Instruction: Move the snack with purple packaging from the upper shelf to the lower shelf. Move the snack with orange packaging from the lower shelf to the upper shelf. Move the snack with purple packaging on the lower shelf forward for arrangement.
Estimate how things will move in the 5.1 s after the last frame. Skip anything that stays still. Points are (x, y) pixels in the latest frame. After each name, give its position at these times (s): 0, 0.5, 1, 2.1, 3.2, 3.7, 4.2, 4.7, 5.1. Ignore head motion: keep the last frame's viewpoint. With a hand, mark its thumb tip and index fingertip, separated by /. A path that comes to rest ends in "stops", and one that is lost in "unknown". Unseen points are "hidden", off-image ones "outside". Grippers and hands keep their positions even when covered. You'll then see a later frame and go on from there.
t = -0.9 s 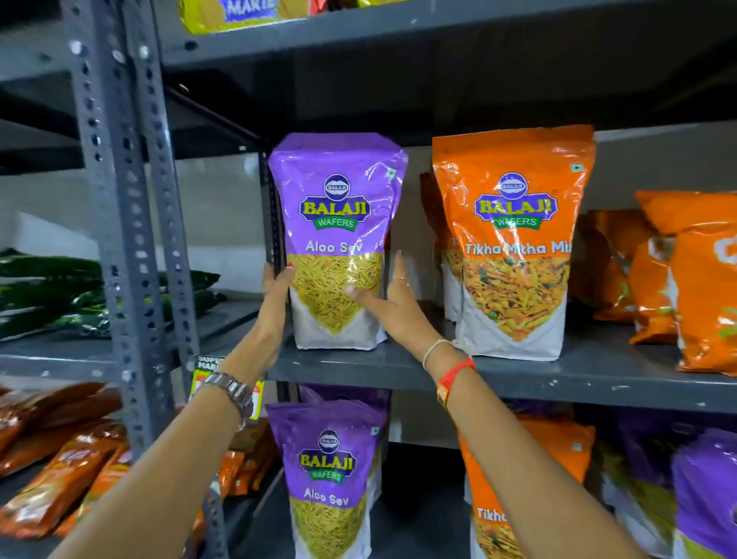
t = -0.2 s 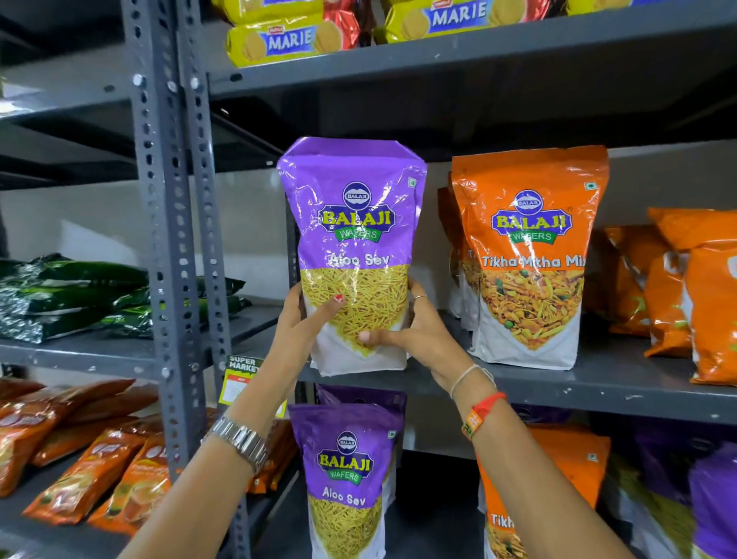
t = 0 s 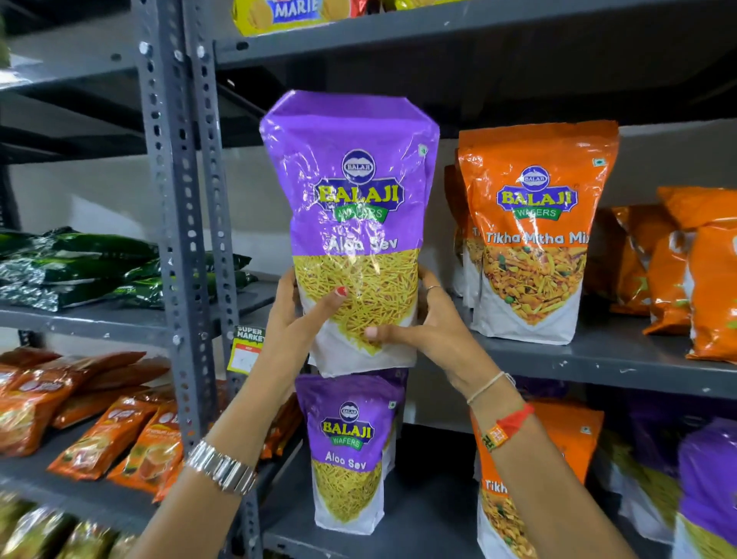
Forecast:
purple Balaji Aloo Sev pouch: (355, 236) (368, 409) (418, 475) (422, 459) stops
orange Balaji Tikha Mitha Mix pouch: (536, 478) (536, 478) (536, 478) (531, 467) (471, 389) (379, 211) (360, 234) stops
left hand: (341, 296)/(326, 267) (381, 503)/(333, 433) (430, 557)/(377, 496) (501, 533)/(489, 498) (470, 466)/(423, 405) (380, 255)/(343, 223) (354, 263)/(333, 238) (344, 286)/(312, 263) (372, 441)/(362, 425)
right hand: (371, 338)/(394, 270) (390, 517)/(407, 428) outside/(438, 480) (515, 525)/(575, 498) (485, 499)/(516, 449) (390, 284)/(416, 264) (359, 277)/(387, 264) (395, 308)/(415, 285) (434, 468)/(442, 453)

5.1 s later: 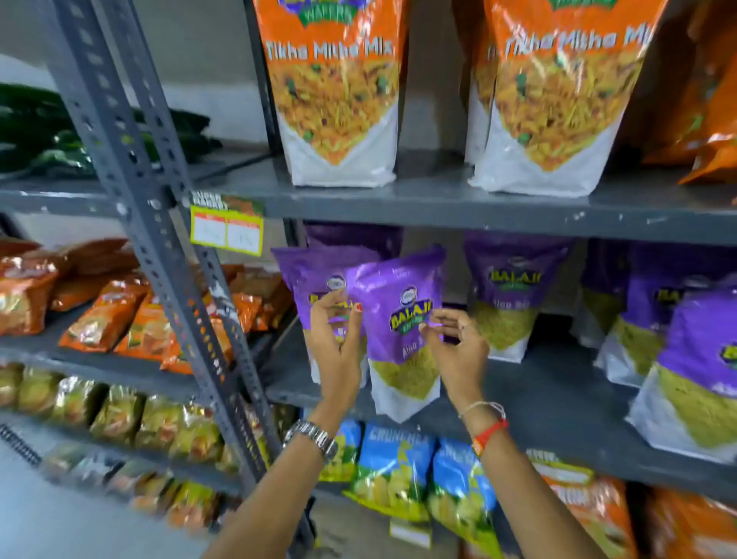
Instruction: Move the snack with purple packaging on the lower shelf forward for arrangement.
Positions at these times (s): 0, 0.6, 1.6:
purple Balaji Aloo Sev pouch: (401, 332) (406, 321) (532, 329)
left hand: (356, 308)/(344, 293) (386, 358)/(368, 342) (482, 346)/(491, 342)
right hand: (421, 331)/(430, 317) (412, 354)/(422, 338) (517, 371)/(538, 362)

